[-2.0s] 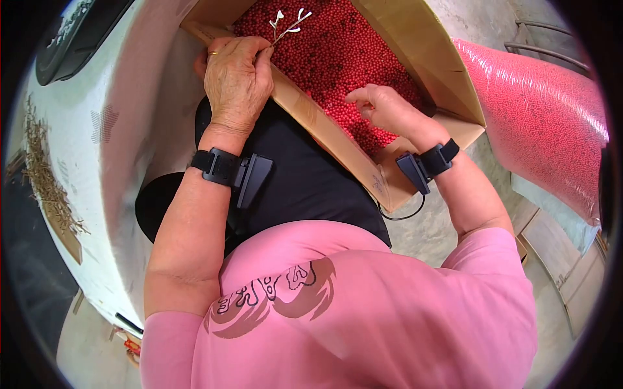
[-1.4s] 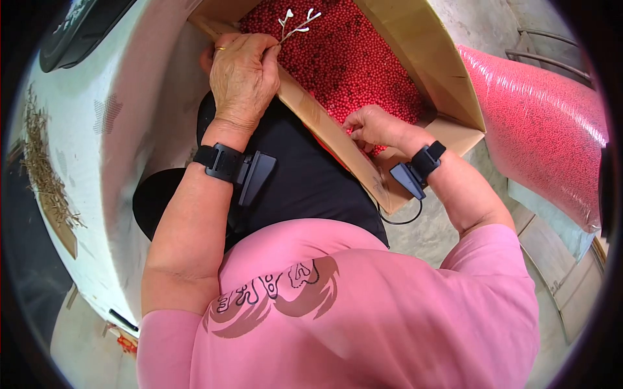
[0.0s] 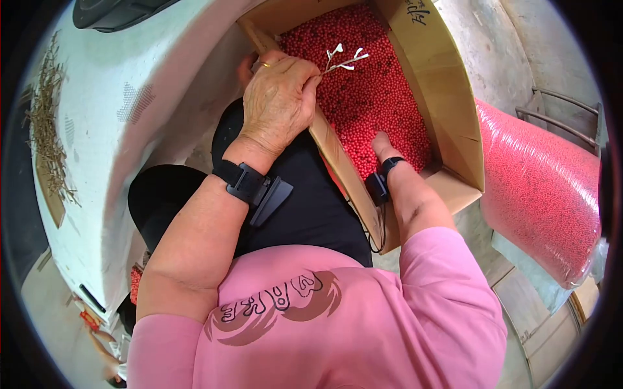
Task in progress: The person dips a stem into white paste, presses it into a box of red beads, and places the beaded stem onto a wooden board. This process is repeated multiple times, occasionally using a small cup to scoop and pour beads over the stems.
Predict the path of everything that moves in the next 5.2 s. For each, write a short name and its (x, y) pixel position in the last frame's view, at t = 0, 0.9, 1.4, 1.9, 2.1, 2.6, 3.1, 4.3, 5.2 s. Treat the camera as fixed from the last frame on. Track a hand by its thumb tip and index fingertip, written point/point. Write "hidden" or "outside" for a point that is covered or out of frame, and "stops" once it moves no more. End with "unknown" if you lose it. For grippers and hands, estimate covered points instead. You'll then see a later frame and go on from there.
small branched stem: (341, 64) (341, 65) (340, 65) (341, 62) (340, 62) (331, 72) (335, 63) (328, 69) (321, 62)
small white cup: hidden hidden hidden (368, 98) (377, 98) (409, 66) (375, 122) (372, 118) (385, 81)
left hand: (315, 77)/(314, 75) (315, 80)/(315, 77) (313, 78)/(312, 76) (317, 76)/(316, 74) (316, 78)/(315, 76) (306, 88)/(303, 84) (311, 84)/(306, 82) (304, 83)/(299, 85) (296, 82)/(301, 89)
right hand: (368, 139)/(367, 140) (384, 149)/(382, 142) (377, 145)/(376, 138) (370, 114)/(363, 105) (396, 99)/(387, 84) (422, 76)/(464, 44) (368, 124)/(383, 109) (366, 118)/(377, 99) (375, 84)/(396, 55)

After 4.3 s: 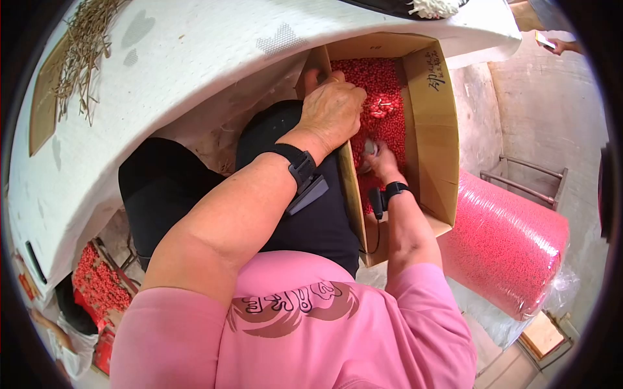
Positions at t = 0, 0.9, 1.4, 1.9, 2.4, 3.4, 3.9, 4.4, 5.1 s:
small branched stem: (380, 104) (376, 97) (376, 94) (376, 95) (375, 95) (377, 105) (378, 105) (377, 102) (400, 120)
small white cup: (368, 156) (403, 126) (377, 150) (415, 106) (369, 155) (362, 154) (423, 127) (366, 150) (456, 129)
left hand: (356, 107)/(354, 108) (352, 104)/(351, 111) (352, 104)/(351, 109) (350, 106)/(349, 107) (356, 104)/(352, 106) (357, 107)/(355, 106) (356, 106)/(354, 105) (357, 103)/(356, 103) (377, 114)/(375, 111)
right hand: (364, 154)/(376, 141) (395, 126)/(417, 109) (385, 152)/(385, 136) (407, 114)/(438, 94) (360, 156)/(363, 146) (356, 154)/(361, 144) (435, 136)/(450, 113) (358, 150)/(370, 136) (473, 138)/(478, 119)

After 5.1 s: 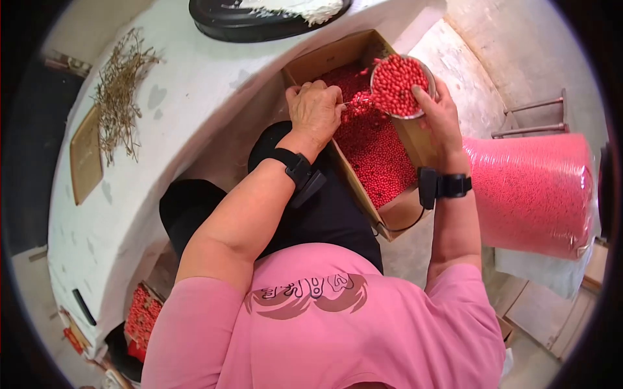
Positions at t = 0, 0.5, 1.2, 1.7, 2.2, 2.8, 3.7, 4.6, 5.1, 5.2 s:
small branched stem: (358, 102) (377, 101) (375, 98) (380, 103) (267, 90) (145, 369) (178, 359) (170, 347) stops
small white cup: (402, 87) (423, 75) (418, 100) (369, 145) hidden hidden hidden hidden hidden hidden
left hand: (340, 105)/(336, 104) (358, 104)/(355, 103) (358, 115)/(355, 118) (363, 122)/(356, 119) (278, 135)/(273, 124) (159, 374)/(160, 373) (188, 362)/(190, 364) (178, 351)/(180, 353) stops
right hand: (415, 85)/(419, 70) (428, 75)/(447, 58) (419, 100)/(442, 83) (378, 152)/(386, 137) (399, 138)/(399, 142) (228, 133)/(217, 116) (198, 164)/(174, 153) (188, 157)/(163, 149) stops

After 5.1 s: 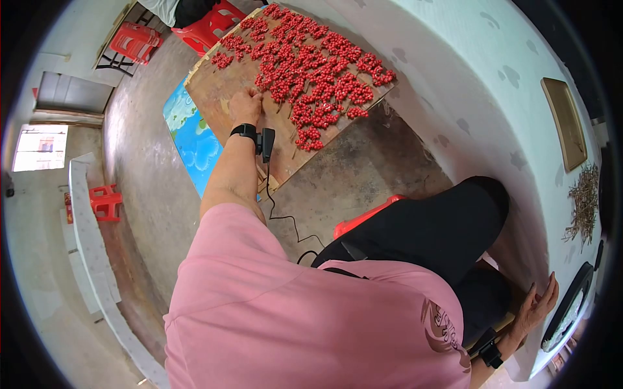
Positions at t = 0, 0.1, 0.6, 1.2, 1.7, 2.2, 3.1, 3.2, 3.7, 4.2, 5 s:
small branched stem: hidden hidden hidden (574, 247) (574, 241) (566, 277) hidden hidden (569, 327) (560, 329) (555, 350)
left hand: (260, 96)/(256, 97) (259, 96)/(256, 96) (258, 97)/(253, 96) (503, 189)/(505, 182) (566, 243)/(568, 237) (571, 271)/(576, 266) (571, 266)/(567, 264) stops
right hand: (540, 287)/(554, 273) (540, 286)/(555, 273) (540, 286)/(554, 274) (536, 295)/(557, 285) (543, 295)/(561, 283) (558, 289)/(562, 285) unknown

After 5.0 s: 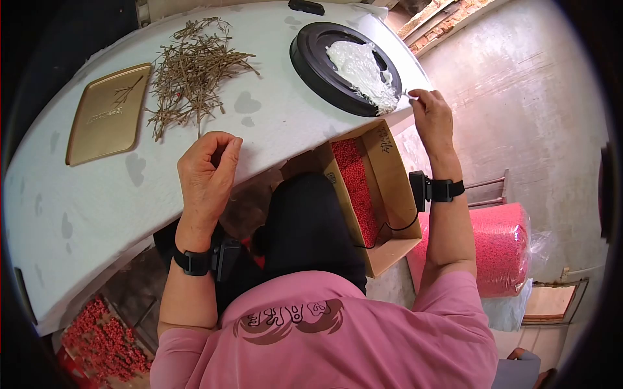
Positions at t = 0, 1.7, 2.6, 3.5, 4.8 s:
small branched stem: (398, 95) (381, 98) (383, 105) (389, 106) (412, 117)
right hand: (415, 100)/(412, 95) (392, 101)/(389, 95) (397, 112)/(394, 109) (406, 115)/(401, 107) (415, 135)/(420, 131)

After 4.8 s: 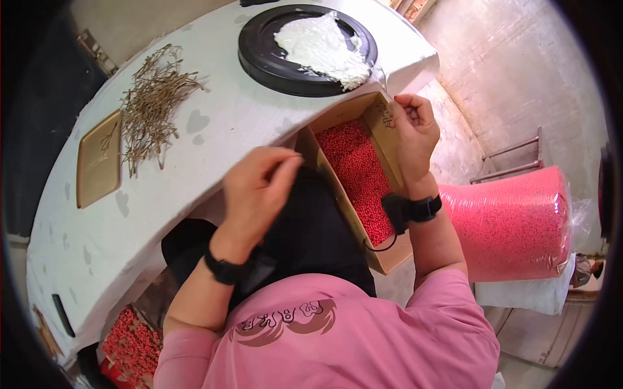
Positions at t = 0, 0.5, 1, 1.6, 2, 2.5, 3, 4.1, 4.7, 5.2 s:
small branched stem: (383, 83) (382, 135) (356, 144) (351, 148) (351, 147) (347, 147) (349, 147) (350, 148) (353, 151) (352, 158)
left hand: (289, 160)/(290, 157) (387, 150)/(390, 155) (349, 157)/(345, 160) (343, 161)/(339, 162) (344, 160)/(340, 161) (343, 162)/(340, 160) (344, 163)/(341, 161) (345, 162)/(342, 160) (344, 163)/(342, 164) (345, 173)/(342, 173)
right hand: (391, 104)/(397, 98) (390, 157)/(396, 154) (388, 157)/(386, 156) (356, 209)/(355, 208) (357, 216)/(358, 217) (376, 153)/(369, 152) (356, 185)/(355, 181) (369, 213)/(365, 208) (393, 172)/(385, 162) (372, 179)/(387, 165)

